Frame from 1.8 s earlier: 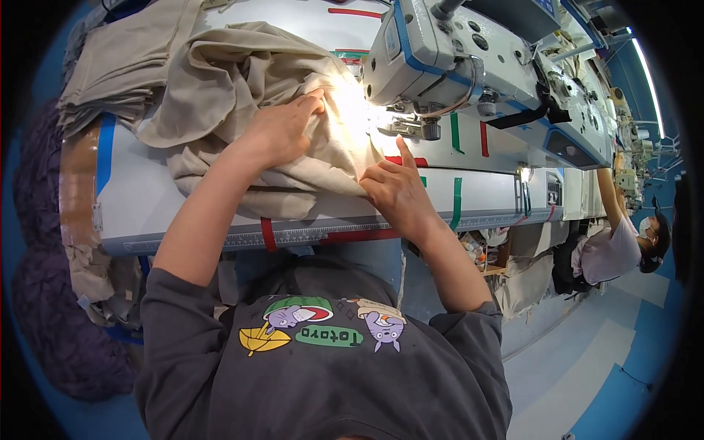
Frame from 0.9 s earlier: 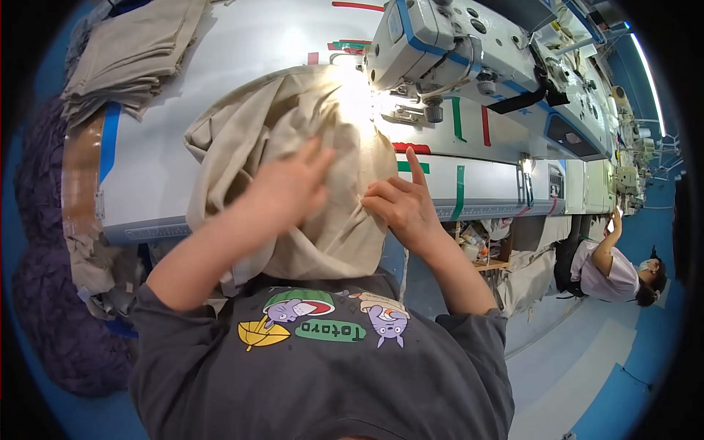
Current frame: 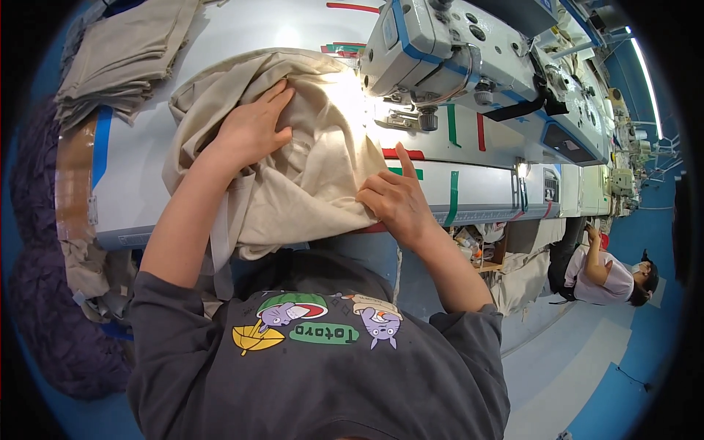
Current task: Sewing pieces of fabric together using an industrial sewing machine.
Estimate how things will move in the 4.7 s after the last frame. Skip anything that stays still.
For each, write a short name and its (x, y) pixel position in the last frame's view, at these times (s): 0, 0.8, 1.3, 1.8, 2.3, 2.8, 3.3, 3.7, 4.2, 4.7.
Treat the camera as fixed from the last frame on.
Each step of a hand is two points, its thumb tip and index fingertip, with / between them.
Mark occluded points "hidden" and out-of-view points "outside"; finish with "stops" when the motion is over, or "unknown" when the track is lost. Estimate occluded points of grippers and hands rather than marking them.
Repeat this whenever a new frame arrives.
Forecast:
beige fabric garment: (280, 152) (278, 126) (277, 121) (285, 149) stops
left hand: (285, 131)/(286, 90) (287, 96)/(289, 62) (316, 185)/(311, 165) (285, 173)/(283, 127) (257, 141)/(271, 100) (254, 129)/(265, 89) (331, 210)/(338, 154) (358, 179)/(352, 168) (363, 192)/(352, 188) (347, 153)/(363, 138)
right hand: (372, 203)/(365, 201) (369, 179)/(365, 180) (361, 201)/(358, 186) (367, 235)/(360, 237) (350, 238)/(353, 232) (334, 263)/(337, 256) (391, 138)/(390, 130) (353, 243)/(346, 237) (365, 151)/(378, 156) (367, 156)/(377, 159)

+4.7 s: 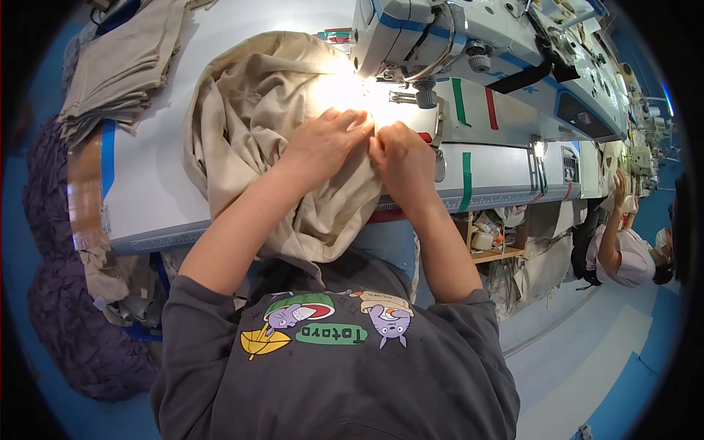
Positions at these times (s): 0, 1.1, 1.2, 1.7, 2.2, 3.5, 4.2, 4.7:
beige fabric garment: (284, 141) (276, 129) (275, 127) (273, 125) (271, 124) (266, 166) (276, 167) (286, 175)
left hand: (350, 141)/(367, 124) (358, 134)/(369, 119) (359, 131)/(371, 115) (358, 122)/(374, 104) (338, 146)/(330, 137) (266, 237)/(265, 220) (363, 169)/(370, 147) (346, 196)/(375, 175)
right hand: (372, 142)/(382, 145) (368, 149)/(374, 147) (368, 144)/(375, 143) (372, 134)/(381, 136) (349, 187)/(360, 167) (340, 234)/(326, 218) (358, 272)/(350, 266) (367, 279)/(358, 271)

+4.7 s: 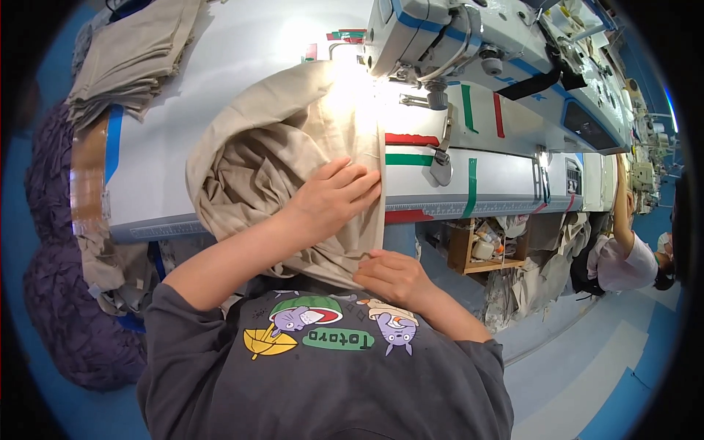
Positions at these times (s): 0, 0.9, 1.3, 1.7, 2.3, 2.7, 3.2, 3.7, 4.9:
beige fabric garment: (292, 170) (293, 148) (293, 156) (293, 145) (291, 135) (290, 124) (285, 116) (284, 108) (278, 91)
left hand: (351, 195)/(381, 176) (354, 138)/(374, 120) (358, 193)/(381, 169) (360, 155)/(383, 132) (361, 152)/(383, 132) (364, 131)/(378, 115) (360, 153)/(375, 134) (363, 148)/(373, 130) (359, 117)/(373, 101)
right hand: (367, 280)/(359, 272) (370, 256)/(361, 249) (369, 260)/(361, 253) (370, 246)/(361, 239) (369, 225)/(361, 217) (368, 204)/(361, 192) (368, 184)/(364, 175) (370, 170)/(364, 160) (437, 103)/(440, 85)

